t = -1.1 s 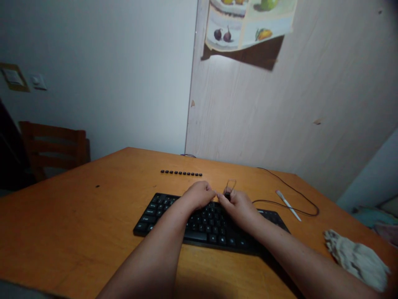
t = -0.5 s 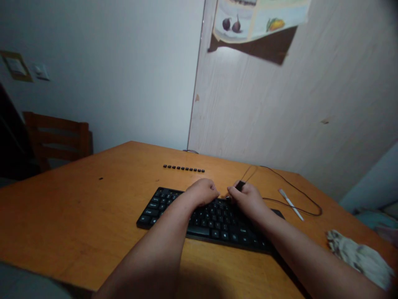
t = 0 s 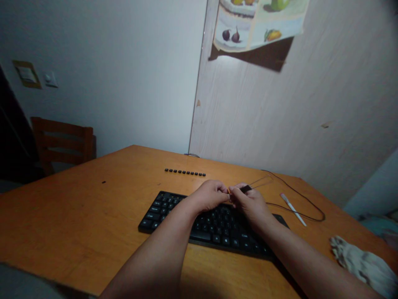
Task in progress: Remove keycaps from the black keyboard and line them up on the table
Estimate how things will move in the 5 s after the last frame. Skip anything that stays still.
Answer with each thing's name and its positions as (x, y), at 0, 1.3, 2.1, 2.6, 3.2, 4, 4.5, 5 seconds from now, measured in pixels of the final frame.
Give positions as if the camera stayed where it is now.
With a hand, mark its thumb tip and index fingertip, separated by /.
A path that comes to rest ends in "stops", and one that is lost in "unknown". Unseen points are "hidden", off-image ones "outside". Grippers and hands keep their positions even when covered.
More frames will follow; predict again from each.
wire keycap puller with black handle: (246, 189) (231, 182) hidden hidden (245, 177) (248, 195) (239, 196) (241, 195)
black keycap: hidden (220, 181) (207, 175) stops
left hand: (230, 198)/(227, 198) (206, 183)/(206, 186) (202, 192)/(202, 193) (202, 192)/(202, 192) (202, 193)/(202, 192) (203, 194)/(202, 192) (204, 193)/(203, 193) (207, 194)/(206, 194)
right hand: (233, 187)/(233, 195) (222, 184)/(220, 183) (209, 177)/(209, 177) (207, 178)/(208, 177) (234, 177)/(238, 179) (236, 197)/(239, 199) (232, 200)/(232, 203) (234, 198)/(236, 203)

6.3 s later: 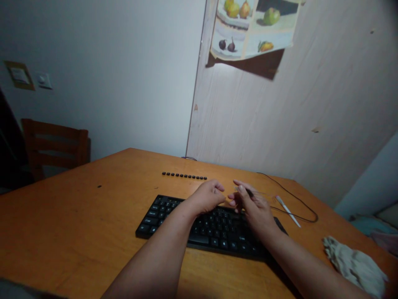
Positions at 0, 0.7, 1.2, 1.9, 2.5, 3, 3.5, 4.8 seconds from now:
wire keycap puller with black handle: (249, 193) (233, 189) hidden hidden (235, 174) (254, 196) (248, 198) (250, 196)
black keycap: hidden (222, 188) (212, 180) (209, 178) stops
left hand: (224, 200)/(224, 192) (209, 194)/(210, 192) (201, 198)/(201, 198) (202, 198)/(202, 198) (202, 199)/(202, 199) stops
right hand: (241, 190)/(234, 184) (224, 191)/(223, 191) (214, 182)/(213, 182) (210, 180)/(210, 180) (224, 174)/(222, 178) (242, 196)/(246, 199) (236, 198)/(239, 204) (241, 196)/(244, 204)

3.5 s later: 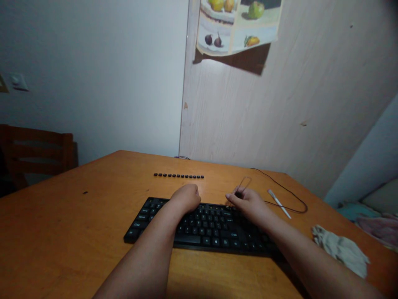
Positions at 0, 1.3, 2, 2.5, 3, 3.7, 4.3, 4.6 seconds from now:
wire keycap puller with black handle: (239, 194) (241, 192) (240, 191) (229, 200) (242, 184) hidden hidden hidden
black keycap: hidden hidden (223, 199) (226, 190) (229, 183) (210, 178) (207, 178) (206, 177)
left hand: (196, 198)/(196, 199) (195, 199)/(197, 200) (224, 201)/(221, 201) (217, 200)/(215, 190) (203, 179)/(202, 177) (172, 168)/(172, 168) stops
right hand: (228, 195)/(232, 201) (232, 193)/(235, 201) (228, 189)/(230, 198) (221, 202)/(218, 198) (231, 186)/(230, 186) (213, 180)/(212, 180) (208, 179)/(208, 179) (208, 180)/(207, 179)

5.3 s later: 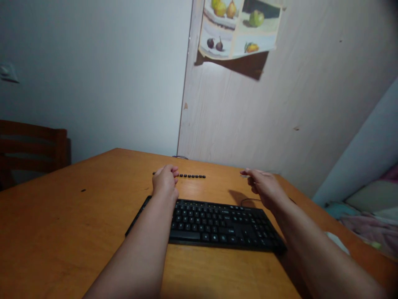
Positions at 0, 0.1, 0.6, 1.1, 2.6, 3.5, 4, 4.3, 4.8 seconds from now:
wire keycap puller with black handle: (257, 175) (264, 177) (269, 187) (273, 187) (278, 185) (277, 188) (276, 188) (272, 189) (263, 193)
left hand: (173, 168)/(173, 167) (172, 167)/(172, 167) (169, 165)/(169, 165) (162, 165)/(161, 165) (161, 164)/(162, 163) (166, 164)/(166, 164) (164, 162)/(163, 161) (159, 161)/(158, 160) (151, 169)/(150, 171)
right hand: (246, 170)/(242, 174) (256, 173)/(250, 175) (262, 184)/(263, 190) (263, 182)/(263, 184) (273, 178)/(271, 185) (271, 180)/(268, 187) (265, 180)/(266, 188) (261, 182)/(262, 189) (252, 188)/(255, 195)

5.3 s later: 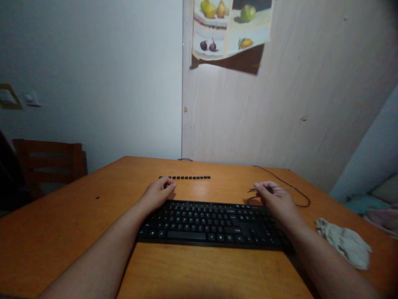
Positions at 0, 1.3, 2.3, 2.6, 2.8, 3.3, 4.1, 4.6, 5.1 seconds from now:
wire keycap puller with black handle: (268, 189) (251, 196) (246, 197) (245, 198) (248, 195) (247, 194) (252, 194) (252, 193) (229, 194)
black keycap: hidden hidden hidden hidden hidden hidden (239, 205) (232, 199) (211, 200)
left hand: (176, 186)/(174, 189) (185, 199)/(179, 199) (185, 198)/(178, 204) (185, 198)/(177, 205) (185, 198)/(177, 205) (185, 198)/(177, 205) (188, 201)/(186, 205) (203, 200)/(204, 199) (211, 204)/(212, 200)
right hand: (257, 184)/(257, 190) (243, 194)/(245, 202) (238, 197)/(241, 205) (238, 198)/(241, 205) (240, 196)/(242, 204) (240, 195)/(242, 203) (244, 194)/(246, 203) (240, 191)/(241, 199) (216, 194)/(216, 203)

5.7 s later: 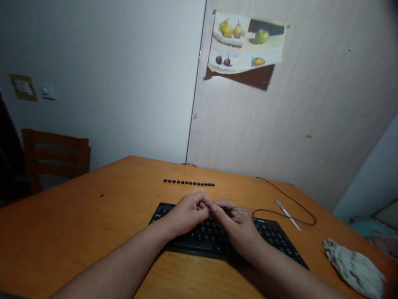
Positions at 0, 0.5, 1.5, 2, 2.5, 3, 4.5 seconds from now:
wire keycap puller with black handle: (228, 210) (219, 218) (226, 203) hidden hidden hidden (261, 207)
black keycap: hidden hidden (215, 200) (223, 187) (219, 185) stops
left hand: (212, 213)/(209, 211) (208, 214)/(205, 210) (205, 209)/(205, 202) (202, 208)/(201, 211) (202, 209)/(201, 212) stops
right hand: (215, 209)/(209, 210) (209, 218)/(200, 210) (218, 204)/(216, 202) (225, 189)/(225, 189) (221, 186)/(221, 186) (221, 187)/(220, 186) (250, 205)/(254, 212)

